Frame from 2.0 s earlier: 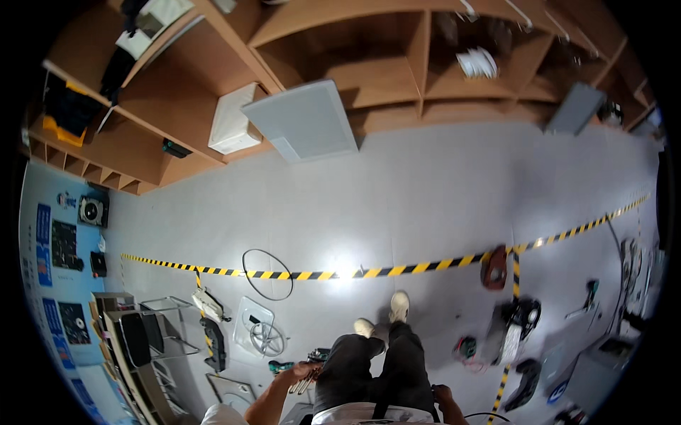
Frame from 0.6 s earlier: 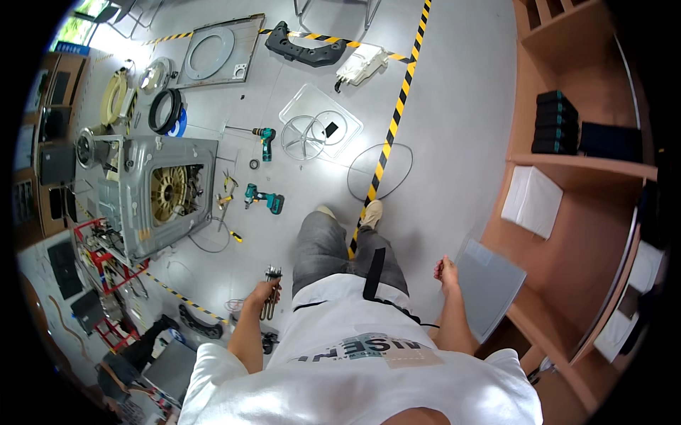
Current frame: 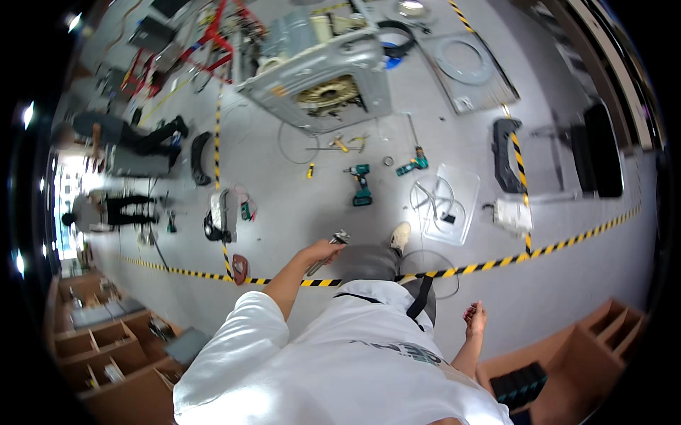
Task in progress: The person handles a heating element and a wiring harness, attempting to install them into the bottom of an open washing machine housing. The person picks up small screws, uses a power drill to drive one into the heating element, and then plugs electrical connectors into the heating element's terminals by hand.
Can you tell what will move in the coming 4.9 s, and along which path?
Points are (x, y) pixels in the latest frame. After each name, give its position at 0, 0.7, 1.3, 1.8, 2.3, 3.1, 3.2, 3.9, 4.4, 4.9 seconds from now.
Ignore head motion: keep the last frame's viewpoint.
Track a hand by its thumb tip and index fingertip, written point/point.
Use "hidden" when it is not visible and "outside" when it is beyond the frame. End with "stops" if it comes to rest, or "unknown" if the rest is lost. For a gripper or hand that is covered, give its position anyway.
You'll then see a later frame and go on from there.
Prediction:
metal heating element: (328, 251) (347, 339) (328, 328) (286, 250) (255, 214) (179, 169) (176, 156) (169, 107) (156, 111) (157, 101)
left hand: (345, 246)/(337, 255) (355, 333)/(355, 341) (332, 324)/(333, 326) (291, 255)/(297, 252) (264, 217)/(272, 219) (178, 171)/(185, 174) (173, 157)/(181, 161) (165, 108)/(172, 110) (153, 112)/(159, 113) (157, 103)/(161, 103)
right hand: (480, 301)/(472, 306) (501, 289)/(496, 294) (483, 287)/(480, 292) (408, 245)/(408, 249) (255, 199)/(256, 195) (178, 158)/(178, 156) (176, 145)/(174, 144) (168, 98)/(167, 100) (154, 103)/(153, 104) (156, 93)/(156, 92)

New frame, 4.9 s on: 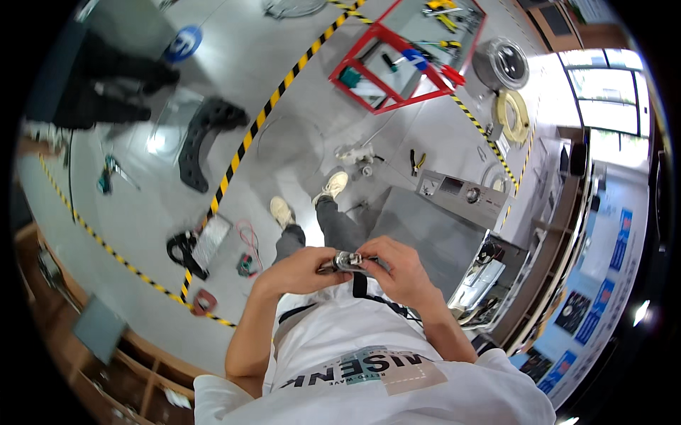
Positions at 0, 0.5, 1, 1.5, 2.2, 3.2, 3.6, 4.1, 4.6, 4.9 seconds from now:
metal heating element: (340, 262) (430, 206) (464, 158) (472, 100) (462, 100) (437, 80) (421, 109) (421, 145) (411, 138) (416, 137)
left hand: (345, 280)/(343, 270) (430, 226)/(421, 218) (462, 174)/(452, 173) (474, 106)/(465, 110) (466, 101)/(456, 108) (448, 79)/(429, 88) (428, 107)/(413, 114) (428, 145)/(413, 150) (419, 145)/(400, 142) (418, 149)/(404, 149)
right hand: (367, 263)/(364, 255) (452, 213)/(454, 204) (483, 164)/(486, 159) (488, 108)/(489, 106) (475, 109)/(475, 107) (488, 198)/(486, 199) (494, 231)/(495, 238) (496, 218)/(489, 228) (499, 220)/(487, 225) (498, 217)/(486, 223)

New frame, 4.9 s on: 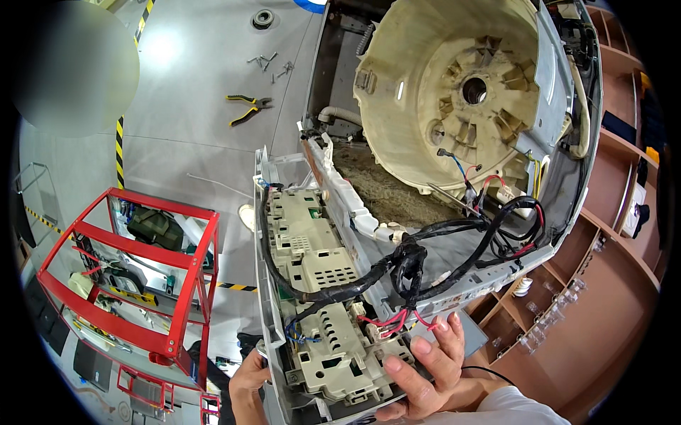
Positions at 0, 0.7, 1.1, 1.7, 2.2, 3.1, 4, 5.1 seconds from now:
metal heating element: (262, 353) (278, 365) (272, 364) (257, 363) (252, 365) (253, 376) (242, 375) outside
gray washer control panel: (325, 297) (327, 294) (334, 284) (327, 261) (326, 248) (348, 243) (367, 228) (307, 255)
left hand: (283, 367)/(281, 344) (278, 367)/(286, 355) (271, 367)/(280, 362) (257, 362)/(264, 362) (253, 364)/(257, 364) (255, 377)/(260, 374) (243, 378)/(248, 375) outside
right hand: (373, 418)/(389, 357) (381, 418)/(396, 354) (396, 398)/(416, 335) (421, 373)/(435, 310) (440, 355)/(447, 301) (495, 339)/(507, 279) (536, 329)/(546, 275) unknown

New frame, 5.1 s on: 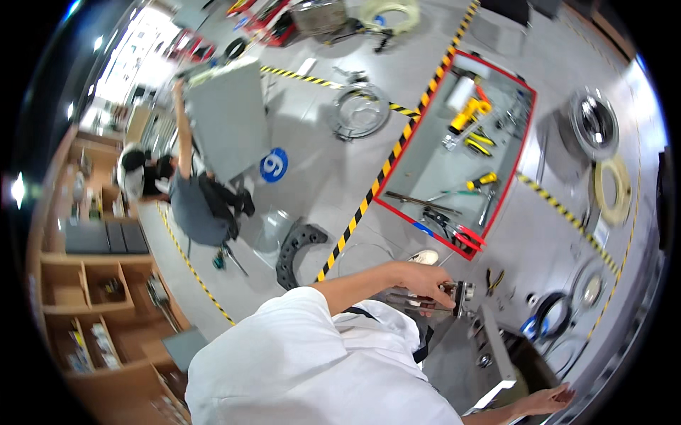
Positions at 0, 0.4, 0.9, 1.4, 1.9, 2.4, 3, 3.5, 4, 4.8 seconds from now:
metal heating element: (431, 297) (382, 326) (295, 365) (316, 367) outside outside outside outside outside outside
left hand: (453, 306)/(442, 306) (402, 327)/(399, 326) (305, 362)/(303, 362) (324, 370)/(321, 366) outside/(331, 420) outside outside outside outside outside

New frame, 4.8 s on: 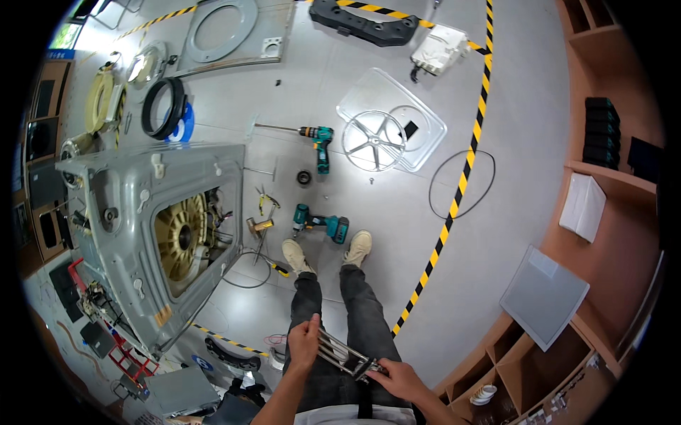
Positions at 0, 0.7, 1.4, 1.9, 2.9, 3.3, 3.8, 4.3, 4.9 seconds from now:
metal heating element: (343, 354) (335, 354) (302, 355) (349, 286) (368, 240) (357, 226) (317, 269) (319, 302) hidden
spoked metal pulley wheel: (373, 140) (373, 140) (373, 140) (373, 140) (434, 167) (455, 199) (351, 217) stops
teal cordless impact wrench: (320, 222) (320, 222) (320, 222) (320, 222) (320, 222) (320, 222) (320, 222) (317, 222) (296, 188)
left hand: (314, 316)/(317, 336) (307, 314)/(307, 337) (280, 311)/(280, 329) (325, 249)/(326, 265) (358, 211)/(350, 226) (362, 225)/(347, 228) (349, 255)/(337, 262) (335, 293)/(327, 302) (328, 290)/(318, 297)
right hand: (368, 374)/(376, 371) (363, 372)/(378, 372) (388, 319)/(384, 322) (382, 178)/(391, 175) (441, 177)/(451, 181) (463, 200)/(465, 209) (382, 142)/(383, 129) (325, 225)/(322, 208) (305, 183)/(305, 177)

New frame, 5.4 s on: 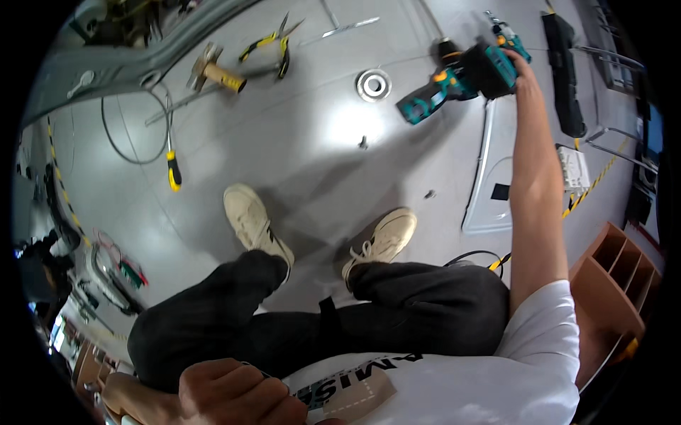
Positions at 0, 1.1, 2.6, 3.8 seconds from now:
metal heating element: hidden (231, 363) hidden (158, 58)
teal cordless impact wrench: (498, 62) (492, 35) stops
wooden-handled hammer: (217, 72) (217, 72) (234, 138) hidden
yellow-black needle-nose pliers: (275, 45) (275, 45) (322, 148) (303, 127)
long steel rod: (204, 93) (204, 93) (209, 153) hidden
left hand: (320, 422)/(265, 422) (362, 423)/(322, 413) outside/(347, 423) outside/(97, 8)
right hand: (498, 48)/(494, 51) (433, 11)/(440, 5) (257, 157)/(269, 147) (193, 104)/(189, 104)

